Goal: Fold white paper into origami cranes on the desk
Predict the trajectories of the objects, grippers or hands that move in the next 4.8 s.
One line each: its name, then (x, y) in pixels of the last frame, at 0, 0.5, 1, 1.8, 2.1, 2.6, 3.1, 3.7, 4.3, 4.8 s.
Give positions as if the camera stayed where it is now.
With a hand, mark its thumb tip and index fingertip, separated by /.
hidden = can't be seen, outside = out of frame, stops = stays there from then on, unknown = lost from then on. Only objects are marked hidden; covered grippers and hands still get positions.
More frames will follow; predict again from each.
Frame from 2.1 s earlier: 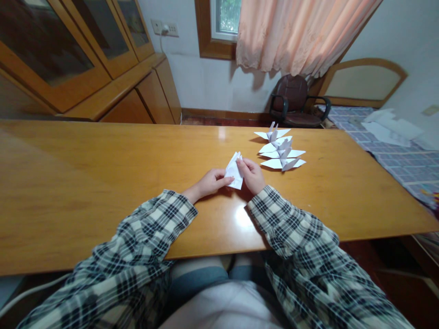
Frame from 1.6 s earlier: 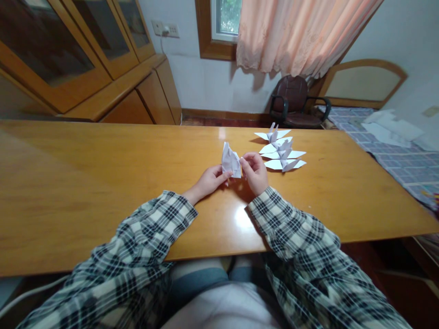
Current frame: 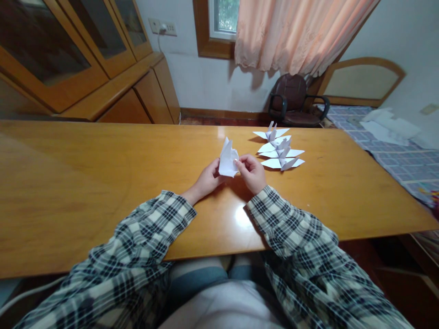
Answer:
left hand: (234, 174)/(230, 164) (223, 160)/(225, 166) (221, 159)/(226, 163) (227, 164)/(220, 160) (222, 162)/(225, 166) (227, 166)/(227, 167) (227, 163)/(226, 164) (226, 163)/(221, 155) (229, 165)/(226, 168) (229, 166)/(224, 169)
right hand: (235, 160)/(237, 165) (232, 164)/(232, 163) (228, 169)/(231, 165) (226, 171)/(229, 173) (227, 169)/(229, 171) (227, 168)/(231, 171) (228, 165)/(231, 158) (229, 164)/(231, 162) (230, 164)/(235, 165) (229, 167)/(228, 166)

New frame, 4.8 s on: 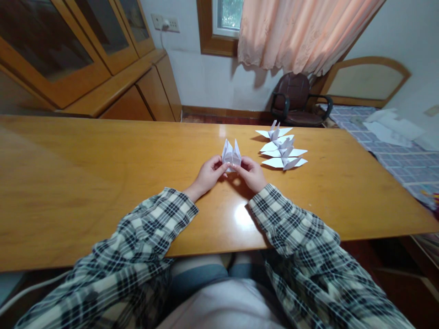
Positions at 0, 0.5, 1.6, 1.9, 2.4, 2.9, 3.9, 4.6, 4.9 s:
right hand: (231, 165)/(230, 165) (230, 166)/(230, 167) (235, 165)/(237, 160) (237, 166)/(236, 160) (238, 169)/(234, 169) (239, 169)/(235, 170) (239, 159)/(243, 160) (232, 164)/(232, 173) (232, 165)/(231, 173)

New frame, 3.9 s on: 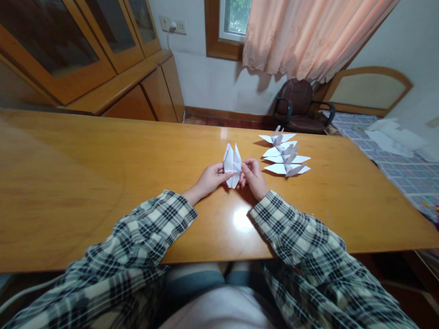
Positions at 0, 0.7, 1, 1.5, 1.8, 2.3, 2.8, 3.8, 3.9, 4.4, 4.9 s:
left hand: (236, 174)/(235, 170) (236, 174)/(235, 170) (235, 171)/(235, 172) (235, 172)/(234, 173) (234, 171)/(234, 173) (234, 171)/(233, 173) (234, 171)/(231, 176) (231, 167)/(232, 169) (228, 164)/(232, 169) (232, 168)/(231, 171) (234, 171)/(230, 170)
right hand: (242, 164)/(245, 164) (234, 169)/(233, 178) (234, 170)/(233, 178) (235, 170)/(234, 179) (237, 168)/(236, 181) (236, 169)/(234, 179) (237, 168)/(237, 178) (234, 173)/(235, 171) (237, 170)/(234, 171) (234, 171)/(239, 171) (236, 169)/(243, 152)

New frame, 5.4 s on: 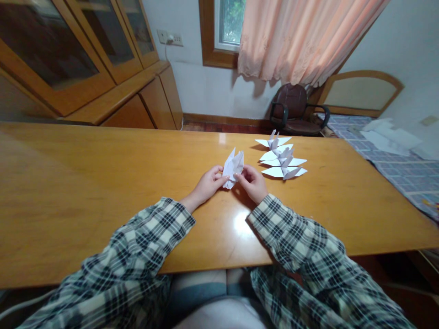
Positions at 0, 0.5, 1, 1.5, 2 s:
right hand: (235, 174)/(235, 169) (238, 177)/(230, 174) (239, 180)/(228, 178) (239, 182)/(227, 177) (231, 174)/(236, 180)

